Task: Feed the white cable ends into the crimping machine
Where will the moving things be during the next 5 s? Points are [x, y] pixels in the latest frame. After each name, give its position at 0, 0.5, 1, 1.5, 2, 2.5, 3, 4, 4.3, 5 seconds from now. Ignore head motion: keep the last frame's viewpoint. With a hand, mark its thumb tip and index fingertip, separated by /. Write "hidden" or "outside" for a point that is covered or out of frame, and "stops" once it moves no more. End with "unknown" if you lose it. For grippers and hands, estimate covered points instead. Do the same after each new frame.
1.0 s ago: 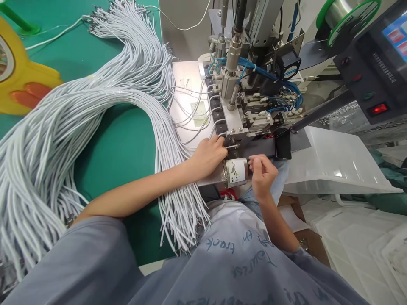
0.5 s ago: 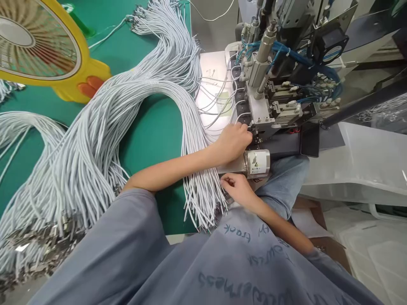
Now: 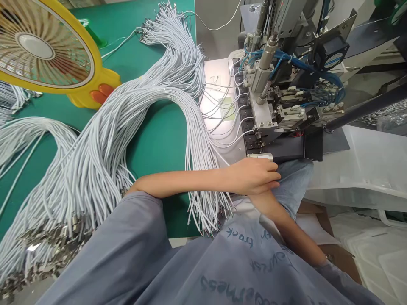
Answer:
white cable: [224, 160] [282, 144] [280, 145] [277, 143] [268, 138] [267, 136] [267, 135] [260, 138] [216, 136] [238, 134]
left hand: [278, 183]/[272, 181] [270, 148]/[271, 153] [267, 148]/[267, 153] [264, 144]/[258, 150] [254, 145]/[256, 146] [248, 145]/[259, 141] [251, 146]/[258, 142] [241, 146]/[240, 151] [237, 137]/[239, 138] [273, 160]/[278, 147]
right hand: [243, 177]/[239, 180] [274, 146]/[274, 145] [271, 150]/[270, 153] [272, 146]/[269, 156] [271, 142]/[265, 142] [264, 141]/[263, 144] [265, 139]/[263, 141] [262, 139]/[266, 145] [273, 156]/[267, 162] [275, 159]/[279, 150]

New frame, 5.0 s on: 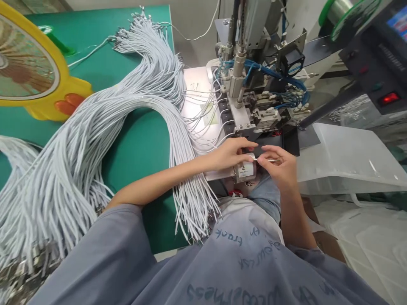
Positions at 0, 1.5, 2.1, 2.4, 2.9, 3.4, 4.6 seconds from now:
white cable: [256, 158] [258, 152] [255, 151] [252, 149] [245, 143] [245, 142] [240, 144]
left hand: [255, 160]/[259, 148] [250, 154]/[256, 159] [242, 150]/[245, 153] [246, 152]/[249, 155] [233, 148]/[240, 147] [236, 149]/[241, 146] [227, 150]/[227, 155]
right hand: [257, 159]/[260, 151] [258, 152]/[256, 160] [256, 150]/[261, 161] [256, 146]/[253, 155] [248, 144]/[247, 147] [247, 144]/[248, 146] [246, 141]/[248, 147]

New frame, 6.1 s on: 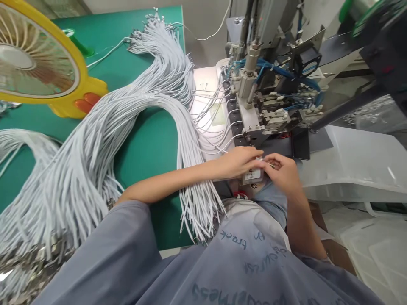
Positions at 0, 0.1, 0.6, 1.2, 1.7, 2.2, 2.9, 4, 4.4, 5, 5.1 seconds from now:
white cable: [261, 160] [260, 157] [259, 149] [257, 150] [254, 145] [252, 145] [247, 146] [222, 134] stops
white cable: hidden hidden hidden hidden hidden hidden hidden [258, 159] [261, 145] [254, 148] [253, 147]
left hand: [263, 164]/[263, 161] [258, 156]/[260, 156] [256, 152]/[260, 155] [246, 148]/[252, 152] [245, 149]/[246, 150] [240, 150]/[250, 147] [234, 149]/[234, 152] [257, 155]/[250, 158] [253, 147]/[258, 150] [250, 150]/[251, 154] [249, 148]/[250, 152]
right hand: [259, 163]/[261, 165] [264, 157]/[267, 156] [262, 149]/[258, 151] [260, 150]/[257, 154] [260, 145]/[256, 147] [255, 144]/[254, 147] [252, 141]/[254, 148] [250, 169]/[247, 169] [262, 146]/[259, 146] [258, 145]/[253, 150] [258, 145]/[254, 152]

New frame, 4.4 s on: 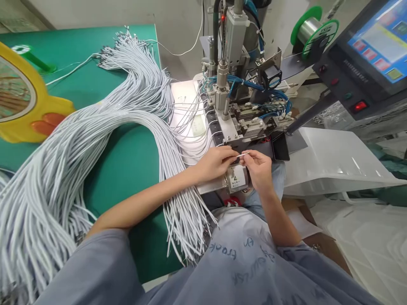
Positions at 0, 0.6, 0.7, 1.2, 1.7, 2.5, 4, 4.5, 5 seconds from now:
white cable: [242, 155] [236, 158] [235, 157] [235, 157] [235, 154] [232, 155] [205, 148] stops
left hand: [235, 158]/[240, 159] [233, 160]/[234, 164] [232, 158]/[233, 162] [228, 160]/[231, 161] [224, 159]/[231, 157] [222, 161]/[225, 160] [238, 162]/[238, 162] [243, 165]/[246, 168] [239, 163]/[238, 167]
right hand: [243, 155]/[240, 156] [239, 155]/[236, 160] [239, 155]/[237, 161] [238, 154]/[237, 161] [238, 152]/[238, 155] [236, 150]/[240, 157] [248, 162]/[251, 162] [245, 161]/[242, 162] [244, 161]/[244, 167]

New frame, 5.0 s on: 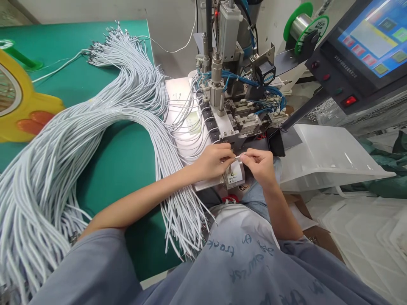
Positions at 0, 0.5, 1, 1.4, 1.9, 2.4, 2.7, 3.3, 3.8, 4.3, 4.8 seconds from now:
white cable: [238, 157] [235, 156] [233, 149] [231, 151] [231, 151] [232, 151] [232, 151] [228, 153] [193, 162] [191, 158] [202, 144]
white cable: hidden hidden hidden hidden hidden hidden hidden hidden [207, 207] [201, 193] [245, 162]
left hand: [235, 158]/[234, 163] [228, 153]/[225, 161] [221, 153]/[223, 155] [221, 155]/[224, 155] [222, 156]/[229, 152] [222, 156]/[228, 154] [223, 157]/[228, 154] [212, 157]/[213, 163] [217, 157]/[218, 161] [214, 152]/[216, 156] [241, 165]/[244, 152]
right hand: [240, 156]/[241, 162] [238, 154]/[238, 163] [240, 149]/[236, 149] [234, 149]/[234, 152] [233, 149]/[234, 154] [233, 147]/[234, 151] [232, 148]/[234, 152] [246, 145]/[247, 154] [199, 196]/[195, 203] [206, 198]/[202, 202] [240, 163]/[242, 163]

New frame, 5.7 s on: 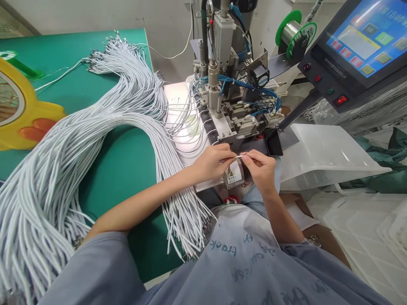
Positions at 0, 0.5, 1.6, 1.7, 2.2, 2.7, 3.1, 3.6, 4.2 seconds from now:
white cable: [239, 156] [235, 158] [231, 150] [231, 151] [230, 150] [230, 150] [229, 151] [187, 159] [184, 153]
white cable: hidden hidden hidden hidden hidden hidden hidden [210, 212] [199, 194]
left hand: [235, 159]/[239, 161] [235, 163]/[228, 165] [220, 156]/[221, 160] [220, 155]/[221, 159] [223, 156]/[226, 154] [222, 156]/[226, 154] [222, 156]/[227, 154] [210, 154]/[212, 156] [210, 150]/[210, 154]
right hand: [243, 157]/[237, 159] [239, 156]/[236, 162] [237, 151]/[234, 152] [235, 150]/[233, 152] [233, 150]/[233, 153] [233, 148]/[232, 151] [231, 149]/[233, 152] [243, 152]/[241, 157] [191, 187]/[193, 185]

